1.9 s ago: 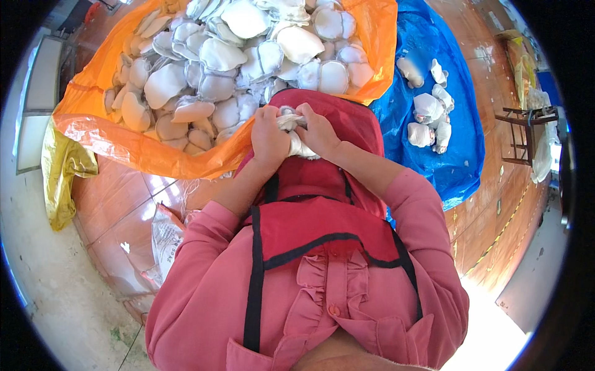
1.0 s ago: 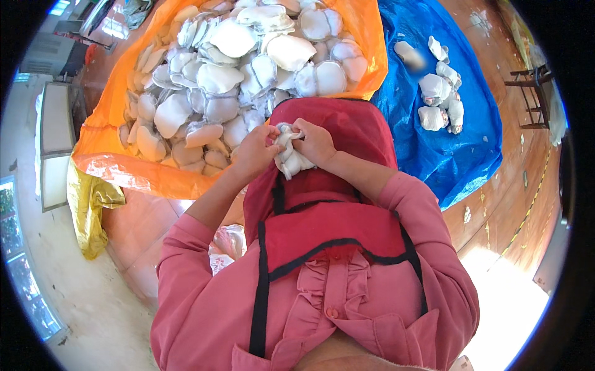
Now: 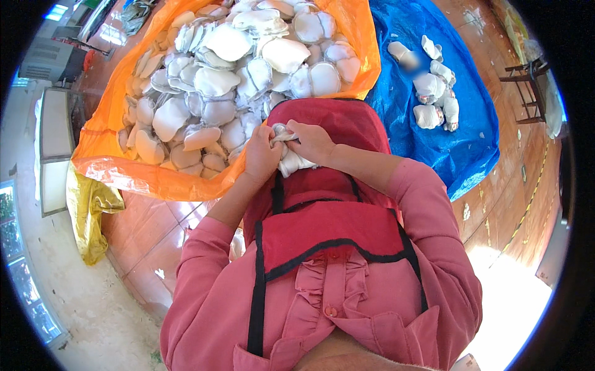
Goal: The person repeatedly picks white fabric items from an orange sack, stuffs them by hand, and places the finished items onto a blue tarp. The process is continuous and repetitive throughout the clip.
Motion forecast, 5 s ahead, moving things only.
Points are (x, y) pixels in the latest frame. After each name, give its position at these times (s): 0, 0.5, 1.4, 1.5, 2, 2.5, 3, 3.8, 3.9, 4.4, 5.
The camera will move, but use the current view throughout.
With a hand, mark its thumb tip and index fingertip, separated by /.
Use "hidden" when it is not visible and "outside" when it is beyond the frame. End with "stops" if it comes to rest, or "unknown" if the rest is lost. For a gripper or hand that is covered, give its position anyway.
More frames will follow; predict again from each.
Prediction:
white fabric toy shell with grey tip: (289, 152) (293, 154) (301, 155) (301, 155) (302, 155) (306, 161) (306, 162) (290, 146) (284, 140) (274, 137) (278, 144)
left hand: (277, 141)/(271, 136) (288, 157)/(280, 144) (285, 155)/(281, 143) (283, 155)/(282, 142) (281, 153)/(284, 140) (288, 155)/(293, 149) (289, 153)/(293, 142) (290, 151)/(277, 117) (289, 145)/(268, 120) (275, 151)/(278, 139) (284, 161)/(292, 152)
right hand: (287, 143)/(290, 131) (293, 145)/(296, 136) (291, 141)/(285, 130) (290, 141)/(283, 132) (294, 134)/(289, 131) (299, 141)/(298, 138) (301, 139)/(301, 135) (297, 124)/(297, 117) (295, 120)/(295, 113) (298, 129)/(292, 121) (286, 140)/(295, 135)

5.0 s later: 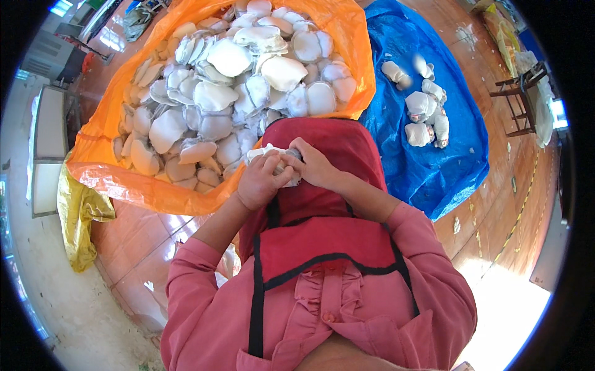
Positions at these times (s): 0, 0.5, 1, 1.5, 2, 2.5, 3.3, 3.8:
white fabric toy shell with grey tip: (276, 161) (289, 162) (294, 165) (293, 156) (293, 161) (291, 162) (280, 148) (275, 148)
left hand: (281, 178)/(290, 169) (283, 168)/(286, 154) (303, 175)/(286, 143) (294, 163)/(280, 155) (293, 163)/(282, 158) (290, 164)/(281, 159) (290, 155)/(274, 148) (280, 155)/(275, 145)
right hand: (284, 158)/(292, 153) (292, 150)/(295, 150) (300, 159)/(303, 149) (297, 154)/(302, 142) (291, 158)/(300, 148) (293, 143)/(297, 146) (293, 151)/(295, 137) (290, 151)/(290, 139)

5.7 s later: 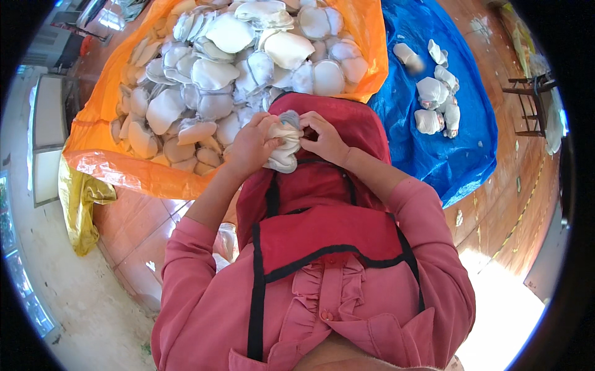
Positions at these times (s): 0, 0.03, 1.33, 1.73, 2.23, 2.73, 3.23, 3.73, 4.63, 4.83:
white fabric toy shell with grey tip: (284, 142) (285, 142) (292, 136) (295, 138) (298, 149) (300, 148) (300, 151) (297, 153) (299, 154) (296, 148)
left hand: (281, 143)/(278, 123) (280, 142)/(277, 123) (298, 141)/(277, 130) (292, 140)/(279, 137) (289, 149)/(285, 140) (290, 145)/(284, 142) (298, 151)/(296, 134) (298, 152)/(283, 134) (292, 148)/(286, 148) (287, 142)/(281, 144)
right hand: (301, 142)/(301, 131) (301, 143)/(301, 131) (307, 131)/(298, 123) (302, 129)/(301, 113) (296, 144)/(303, 123) (303, 120)/(306, 128) (306, 119)/(308, 129) (298, 123)/(309, 129) (295, 118)/(301, 130) (301, 121)/(301, 118)

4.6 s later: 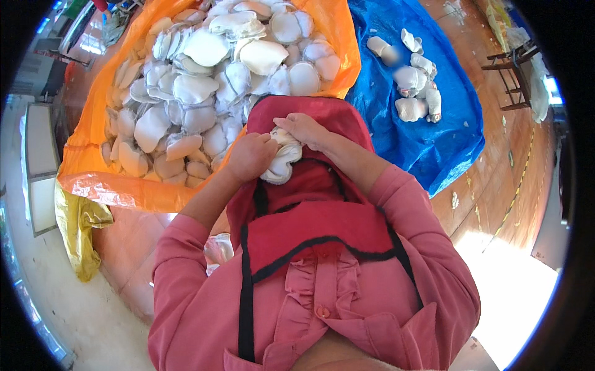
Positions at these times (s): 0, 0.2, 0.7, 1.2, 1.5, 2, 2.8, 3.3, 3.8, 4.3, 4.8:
white fabric toy shell with grey tip: (283, 155) (279, 148) (276, 158) (282, 174) (280, 179) (288, 180) (285, 181) (285, 173) (297, 179) (305, 176) (310, 176)
left hand: (274, 149)/(268, 150) (268, 144)/(263, 146) (266, 155)/(263, 162) (265, 168)/(261, 158) (272, 169)/(265, 161) (277, 176)/(265, 166) (274, 176)/(267, 169) (279, 165)/(275, 163) (283, 179)/(282, 166) (294, 176)/(294, 159) (305, 177)/(306, 159)
right hand: (274, 120)/(282, 132) (280, 122)/(280, 120) (288, 153)/(279, 128) (281, 165)/(281, 152) (277, 166)/(282, 156) (290, 174)/(284, 161) (279, 168)/(277, 160) (278, 159)/(280, 152) (296, 171)/(290, 161) (298, 168)/(296, 158) (306, 167)/(306, 158)

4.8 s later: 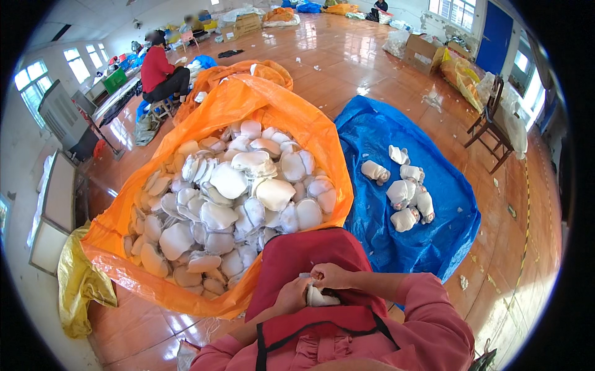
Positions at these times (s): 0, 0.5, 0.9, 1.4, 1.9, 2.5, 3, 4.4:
white fabric toy shell with grey tip: (316, 293) (316, 293) (300, 278) (285, 280) (285, 288) (286, 292) (290, 290) (289, 288)
left hand: (311, 293)/(312, 279) (312, 296)/(319, 285) (304, 277)/(308, 262) (282, 272)/(274, 263) (277, 276)/(274, 271) (279, 279)/(273, 276) (280, 280)/(278, 275) (277, 289)/(273, 280)
right hand: (312, 286)/(312, 279) (312, 288)/(312, 283) (296, 272)/(299, 266) (289, 272)/(289, 264) (287, 274)/(288, 272) (288, 281)/(290, 275) (286, 278)/(291, 273) (284, 282)/(285, 276)

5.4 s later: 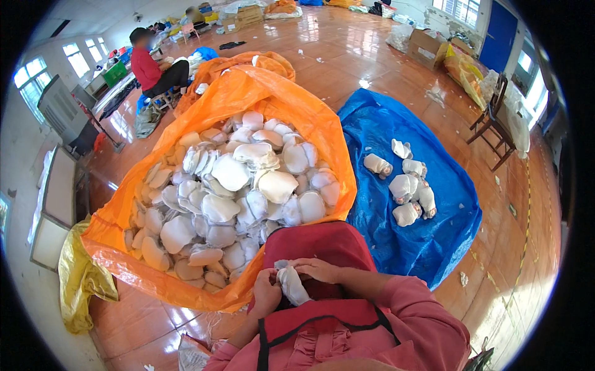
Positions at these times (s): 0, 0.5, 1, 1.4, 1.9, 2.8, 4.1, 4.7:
white fabric toy shell with grey tip: (292, 284) (307, 284) (311, 284) (307, 284) (312, 281) (291, 294) (315, 257) (309, 258)
left hand: (281, 280)/(278, 274) (297, 282)/(294, 278) (306, 282)/(300, 278) (307, 283)/(303, 278) (305, 278)/(300, 272) (290, 294)/(292, 284) (307, 261)/(299, 247) (302, 266)/(294, 251)
right hand: (294, 270)/(288, 268) (304, 281)/(302, 274) (306, 284)/(305, 273) (306, 283)/(307, 275) (316, 267)/(306, 262) (302, 293)/(296, 277) (317, 238)/(310, 235) (299, 256)/(309, 231)

